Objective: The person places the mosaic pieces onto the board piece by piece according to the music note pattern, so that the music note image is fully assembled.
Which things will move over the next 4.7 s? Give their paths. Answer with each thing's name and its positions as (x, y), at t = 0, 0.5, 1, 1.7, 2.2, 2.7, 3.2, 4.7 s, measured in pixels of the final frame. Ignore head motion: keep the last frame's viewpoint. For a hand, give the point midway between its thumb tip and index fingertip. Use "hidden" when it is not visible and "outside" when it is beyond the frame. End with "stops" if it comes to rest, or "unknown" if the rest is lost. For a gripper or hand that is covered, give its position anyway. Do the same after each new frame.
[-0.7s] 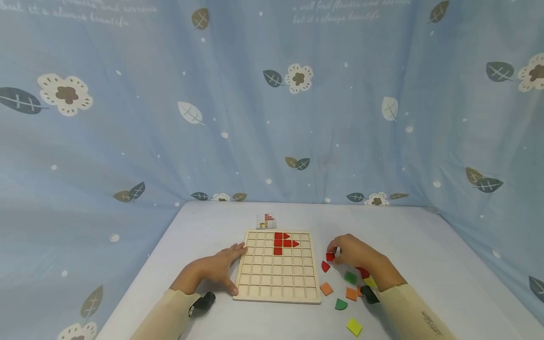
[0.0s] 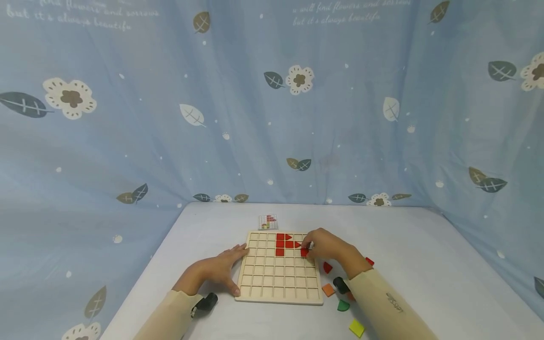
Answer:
red square mosaic piece: (304, 252) (291, 252) stops
red square mosaic piece: (370, 262) (370, 262) (370, 262) (370, 262) (370, 262) (370, 262) (367, 261) (311, 250)
right hand: (303, 257) (290, 256) (287, 257) (293, 255) (316, 256) (340, 250) (364, 264) (308, 255)

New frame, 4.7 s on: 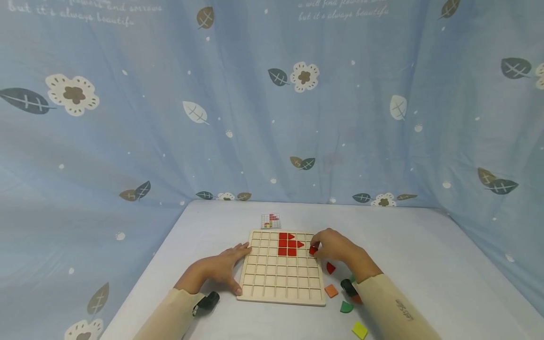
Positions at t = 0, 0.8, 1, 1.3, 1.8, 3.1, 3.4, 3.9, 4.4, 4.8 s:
red square mosaic piece: (314, 250) (301, 252) stops
red triangle mosaic piece: (347, 247) (347, 247) (347, 247) (347, 247) hidden (347, 247) (344, 247) (329, 249) (313, 249) (309, 250)
right hand: (311, 255) (298, 258) (298, 258) (298, 259) (314, 252) (346, 253) (343, 253) (327, 255) (310, 256) (305, 257)

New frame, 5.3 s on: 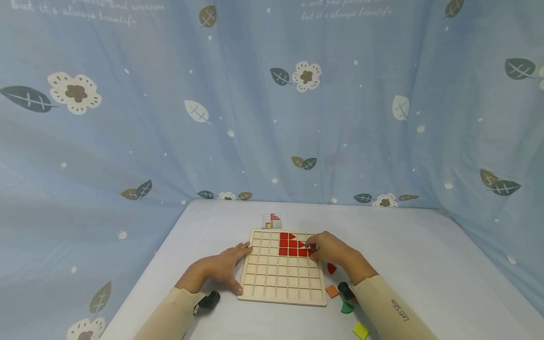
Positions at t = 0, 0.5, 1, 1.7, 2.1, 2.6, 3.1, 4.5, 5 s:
orange square mosaic piece: (369, 295) (369, 295) (369, 295) (369, 295) (369, 295) (369, 295) (369, 295) (353, 280) (319, 267)
right hand: (306, 256) (311, 255) (334, 257) (365, 270) (364, 283) (355, 287) (355, 286) (350, 287) (316, 272)

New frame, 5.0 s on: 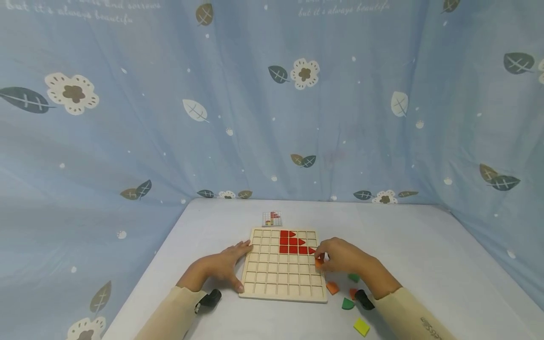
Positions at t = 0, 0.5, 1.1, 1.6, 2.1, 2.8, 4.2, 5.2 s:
orange square mosaic piece: (320, 264) (301, 259) (287, 258) stops
right hand: (316, 269) (299, 263) (285, 263) (281, 265) (280, 265) (291, 260) (355, 282) (347, 278)

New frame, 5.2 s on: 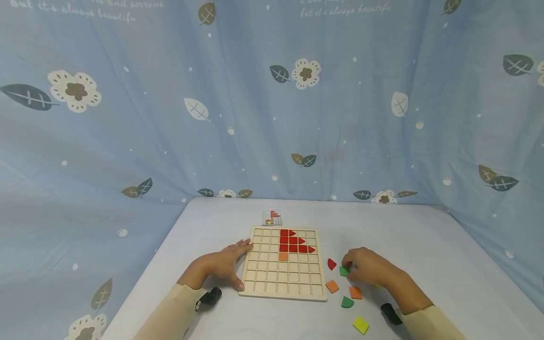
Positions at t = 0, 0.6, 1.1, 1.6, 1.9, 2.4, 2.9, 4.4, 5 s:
green square mosaic piece: (344, 271) (321, 261) (292, 264) (284, 265) stops
orange square mosaic piece: (332, 286) (332, 286) (332, 286) (332, 286) (332, 286) (332, 286) (332, 286) (334, 285) (313, 276)
right hand: (346, 277) (319, 267) (291, 268) (283, 272) (282, 272) (282, 272) (297, 271) (336, 292) (311, 282)

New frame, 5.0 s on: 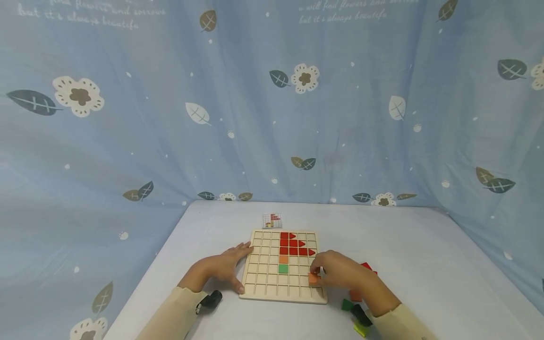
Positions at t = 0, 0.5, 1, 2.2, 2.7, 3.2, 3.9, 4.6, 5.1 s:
orange square mosaic piece: (314, 279) (297, 278) (287, 278) stops
right hand: (311, 284) (294, 283) (287, 284) (282, 285) (281, 286) (294, 283) (337, 281) (357, 292) (372, 279)

